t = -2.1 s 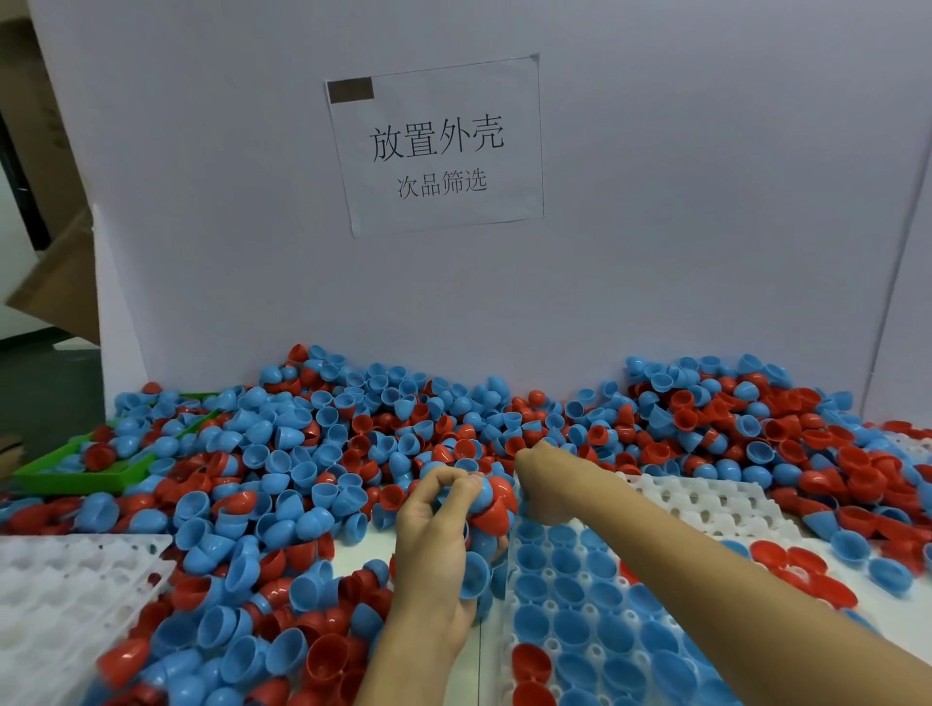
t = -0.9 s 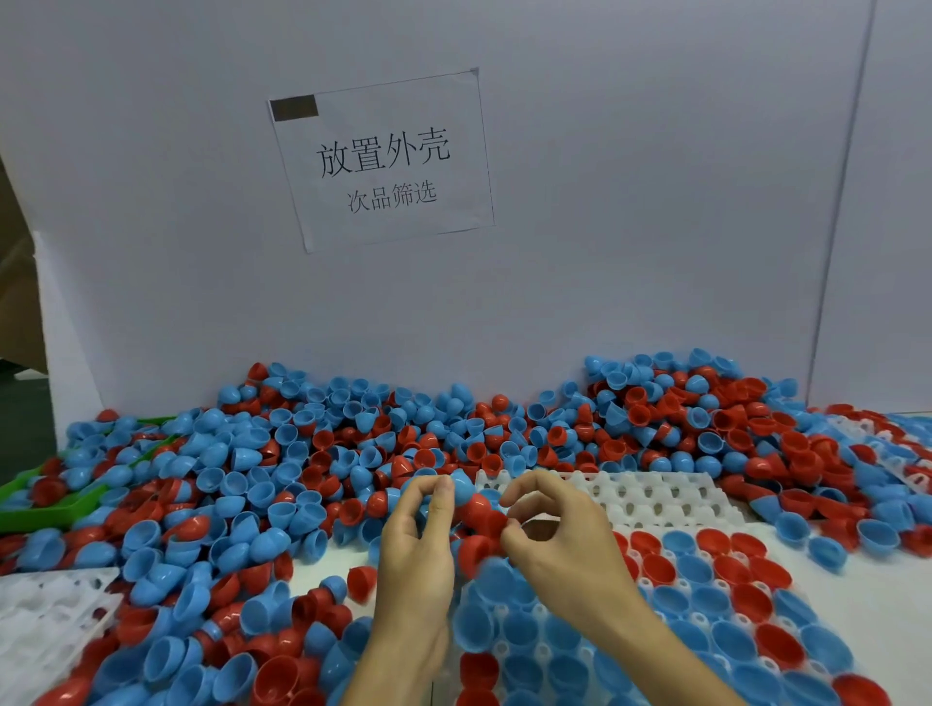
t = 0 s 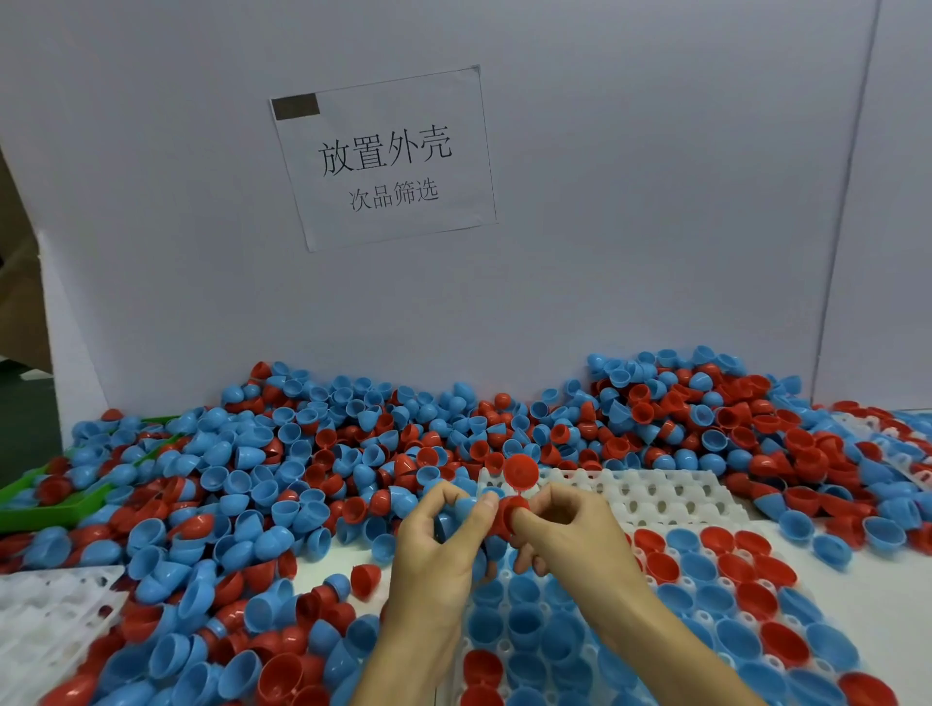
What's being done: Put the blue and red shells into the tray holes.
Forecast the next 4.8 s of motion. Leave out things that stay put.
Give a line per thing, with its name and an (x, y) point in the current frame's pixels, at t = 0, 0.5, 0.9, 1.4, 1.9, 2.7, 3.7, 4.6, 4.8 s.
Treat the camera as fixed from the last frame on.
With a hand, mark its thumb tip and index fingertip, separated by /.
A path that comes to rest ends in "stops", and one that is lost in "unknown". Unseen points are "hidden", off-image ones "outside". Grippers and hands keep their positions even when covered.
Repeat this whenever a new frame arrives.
handful of blue and red shells: (475, 527) (471, 527) (465, 531) (476, 543) (473, 538) (451, 525) (463, 531) (483, 530) (494, 533)
red hinged shell: (515, 493) (528, 498) (526, 513) (511, 506) (497, 499) (510, 496) (509, 512) stops
blue hinged shell: (562, 635) (562, 635) (562, 635) (562, 635) (562, 635) hidden (555, 636) (544, 531) (554, 541)
left hand: (500, 491)/(479, 525) (507, 503)/(470, 529) (499, 505)/(467, 526) (511, 500)/(491, 509) (499, 494)/(490, 512) (459, 482)/(453, 495) (474, 486)/(459, 501) (523, 509)/(497, 539) (538, 517)/(516, 537)
right hand: (508, 516)/(514, 532) (509, 503)/(530, 459) (501, 520)/(517, 466) (512, 517)/(539, 494) (513, 505)/(494, 492) (528, 488)/(521, 500) (532, 612)/(547, 616) (572, 531)/(553, 530) (556, 531)/(549, 523)

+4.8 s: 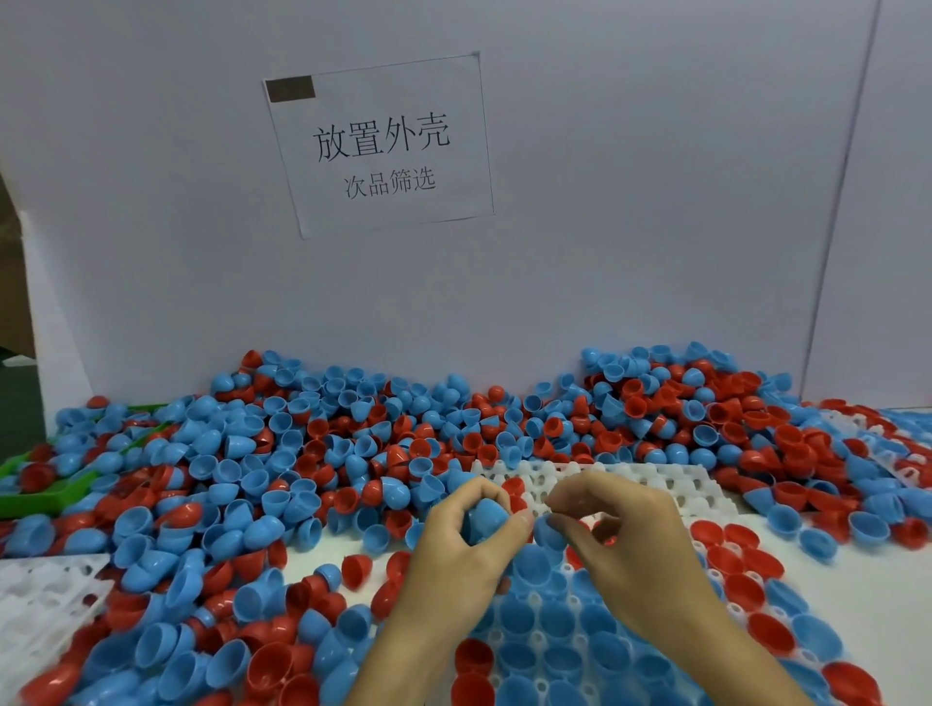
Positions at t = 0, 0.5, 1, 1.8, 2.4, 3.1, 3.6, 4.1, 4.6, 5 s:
handful of blue and red shells: (488, 524) (489, 524) (484, 519) (448, 511) (436, 512) (444, 518) (466, 522) (483, 524) stops
blue hinged shell: (548, 533) (543, 528) (532, 516) (540, 497) (548, 522) (552, 531) hidden hidden hidden hidden
left hand: (532, 509)/(509, 529) (536, 511)/(512, 536) (533, 504)/(502, 527) (484, 491)/(463, 519) (471, 485)/(453, 507) (474, 489)/(454, 513) (484, 476)/(468, 495) (498, 482)/(480, 498) (490, 482)/(480, 495) (494, 483)/(495, 494)
right hand: (549, 523)/(542, 515) (557, 520)/(543, 520) (522, 527)/(531, 523) (539, 485)/(544, 489) (548, 517)/(555, 513) (545, 525)/(547, 514) (493, 517)/(476, 491) (513, 514)/(495, 487) (513, 516)/(505, 490) (505, 519)/(514, 497)

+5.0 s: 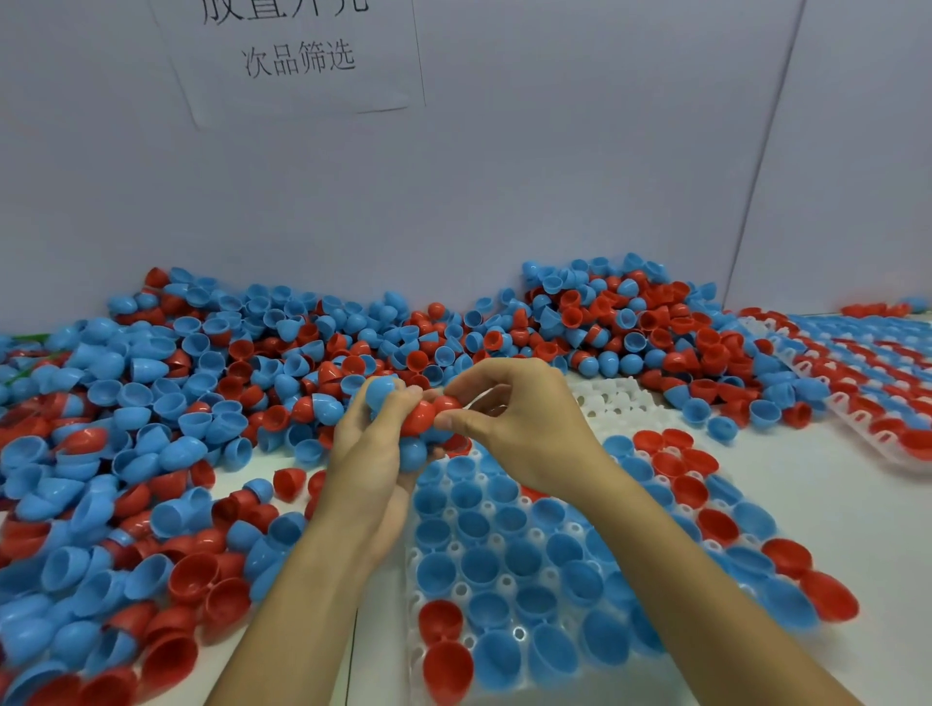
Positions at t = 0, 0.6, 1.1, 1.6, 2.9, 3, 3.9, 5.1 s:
handful of blue and red shells: (408, 425) (390, 427) stops
left hand: (422, 384)/(422, 394) (391, 386)/(387, 400) (386, 386)/(379, 403) (382, 385)/(380, 397) (387, 390)/(387, 397) stops
right hand: (434, 418)/(443, 398) (538, 438)/(526, 438) (623, 608)/(601, 586) (574, 595)/(543, 540) (654, 593)/(628, 582) (655, 596)/(628, 581) (661, 608)/(634, 564) (571, 628)/(540, 586)

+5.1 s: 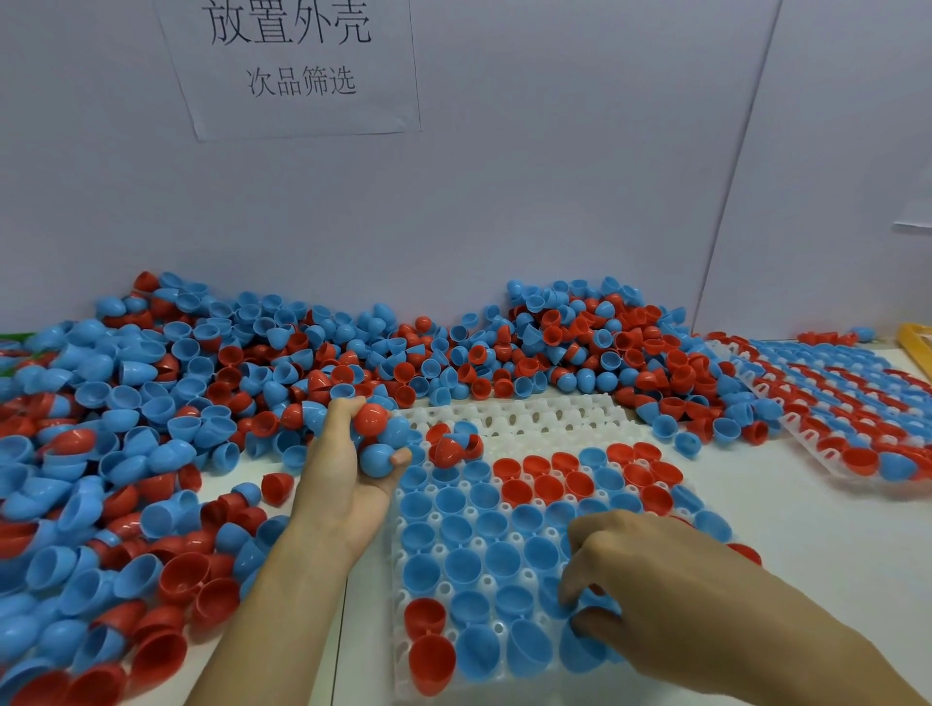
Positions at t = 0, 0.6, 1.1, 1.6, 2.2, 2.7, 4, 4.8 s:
handful of blue and red shells: (377, 438) (375, 437) (379, 439) (373, 436) (370, 440) (373, 448) (342, 460) (337, 456)
left hand: (378, 400)/(376, 410) (373, 399)/(370, 411) (381, 403)/(374, 415) (373, 402)/(368, 414) (369, 403)/(366, 412) (373, 412)/(384, 415) (337, 411)/(368, 404) unknown
right hand: (545, 622)/(518, 585) (578, 608)/(552, 576) (631, 619)/(642, 614) (478, 458)/(467, 418) (435, 403)/(441, 400) (364, 462)/(347, 416) (322, 394)/(314, 400) unknown

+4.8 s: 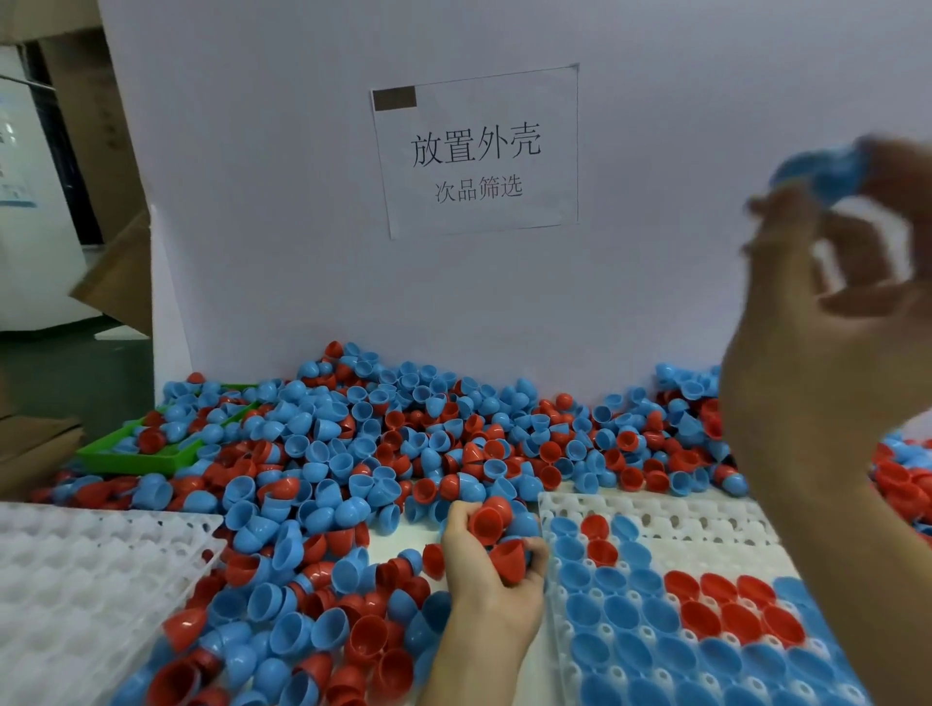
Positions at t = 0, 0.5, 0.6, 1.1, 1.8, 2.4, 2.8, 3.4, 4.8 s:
handful of blue and red shells: (507, 542) (503, 538) (506, 539) (536, 550) (525, 555) (527, 540) (526, 539) (534, 538) (542, 546)
red hinged shell: hidden (514, 554) (518, 560) (560, 580) (568, 577) (673, 470) (678, 542) stops
red hinged shell: hidden hidden hidden hidden hidden (519, 513) (520, 513) (528, 512) (556, 489)

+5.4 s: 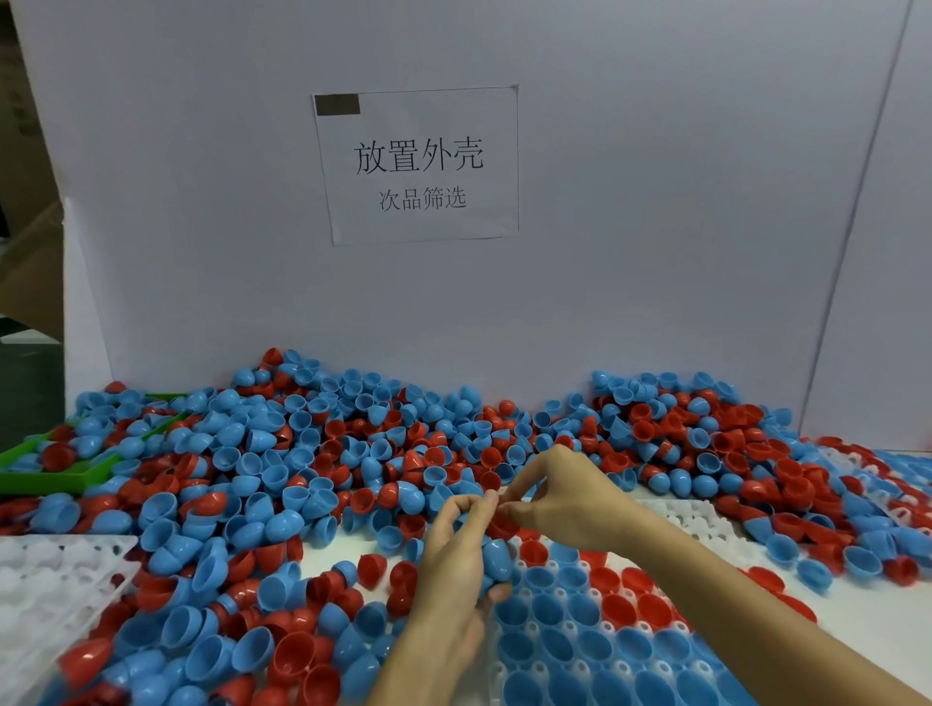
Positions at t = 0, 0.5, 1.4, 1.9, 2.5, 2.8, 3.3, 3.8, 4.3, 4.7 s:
red hinged shell: (504, 515) (618, 499) (619, 542) stops
blue hinged shell: hidden hidden hidden hidden hidden hidden (459, 515) (500, 499) (505, 481) (558, 475)
left hand: (498, 494)/(498, 513) (481, 497)/(484, 513) (481, 497)/(483, 514) (481, 499)/(483, 514) (481, 498)/(480, 514) (478, 498)/(483, 512) (480, 503)/(468, 487) (530, 512)/(485, 478) (507, 492)/(507, 492) (495, 502)/(499, 507)
right hand: (493, 498)/(493, 501) (619, 487)/(609, 490) (623, 531)/(601, 528) (589, 522)/(571, 508) (562, 526)/(536, 509) (552, 520)/(526, 500) (518, 496)/(501, 485) (493, 482)/(485, 495) (515, 489)/(498, 471) (565, 468)/(548, 452)

